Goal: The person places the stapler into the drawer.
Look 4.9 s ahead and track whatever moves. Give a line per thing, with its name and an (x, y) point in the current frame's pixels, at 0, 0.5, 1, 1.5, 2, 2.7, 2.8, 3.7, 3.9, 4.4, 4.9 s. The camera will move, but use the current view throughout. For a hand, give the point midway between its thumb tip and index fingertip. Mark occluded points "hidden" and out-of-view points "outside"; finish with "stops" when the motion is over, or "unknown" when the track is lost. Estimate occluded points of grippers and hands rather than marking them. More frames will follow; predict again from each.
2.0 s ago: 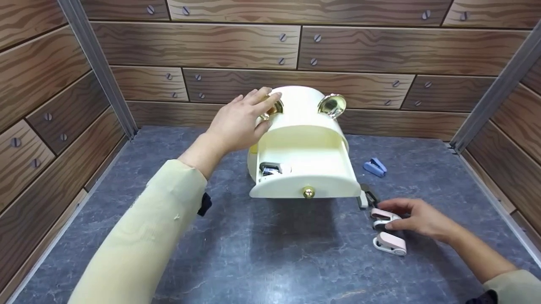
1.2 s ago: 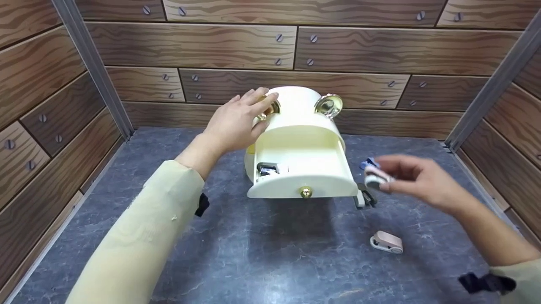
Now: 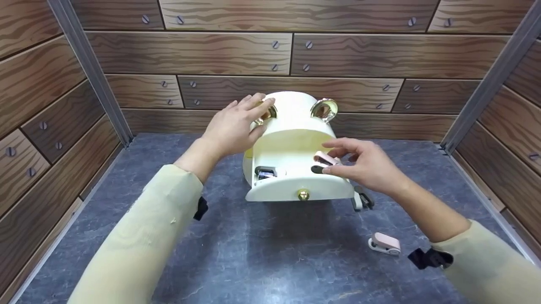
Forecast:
blue mini stapler: (368, 169) (368, 169) (368, 169) (368, 169) (368, 169) (368, 169) (368, 169) (366, 170) (365, 170) (365, 177) (367, 157)
right hand: (329, 162) (329, 166) (332, 166) (356, 153) (395, 142) (386, 158) (382, 160) (370, 168) (370, 168) (369, 174) (372, 158)

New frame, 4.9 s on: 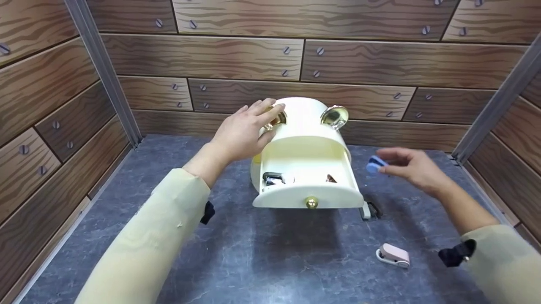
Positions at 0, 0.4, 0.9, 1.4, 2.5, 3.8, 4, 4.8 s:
blue mini stapler: (377, 165) (367, 147) (307, 153) (284, 162) (273, 170) stops
right hand: (382, 166) (371, 150) (312, 156) (289, 164) (283, 168) (386, 165) (394, 177) (397, 230)

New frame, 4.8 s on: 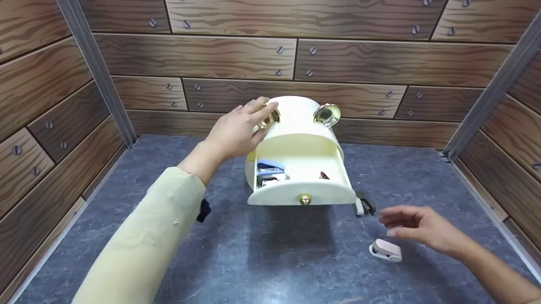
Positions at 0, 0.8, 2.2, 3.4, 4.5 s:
pink and white mini stapler: (385, 251) (385, 250) (383, 185) (302, 167) (302, 174)
right hand: (389, 225) (386, 244) (387, 185) (302, 167) (322, 156)

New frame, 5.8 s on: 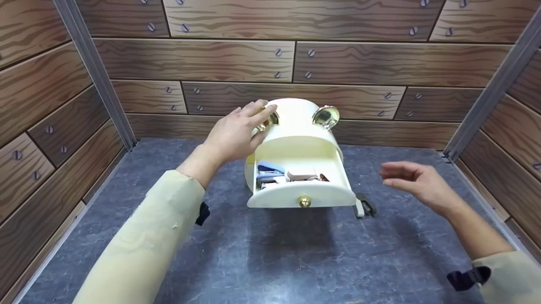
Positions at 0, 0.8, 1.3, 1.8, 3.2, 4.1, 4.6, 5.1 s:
gray and black mini stapler: (364, 206) (364, 206) (364, 206) (364, 206) (372, 176) (329, 163) (329, 163) (323, 160)
right hand: (386, 178) (382, 196) (371, 200) (366, 205) (379, 180) (337, 166) stops

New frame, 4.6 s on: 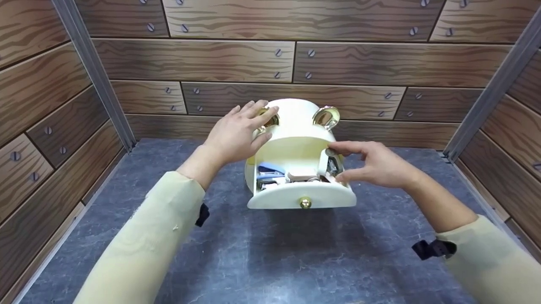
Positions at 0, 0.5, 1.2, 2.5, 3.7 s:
cream drawer with gold knob: (302, 187) (302, 187) (302, 187) (302, 188) (294, 155)
right hand: (337, 166) (337, 166) (355, 166) (308, 212) (300, 170)

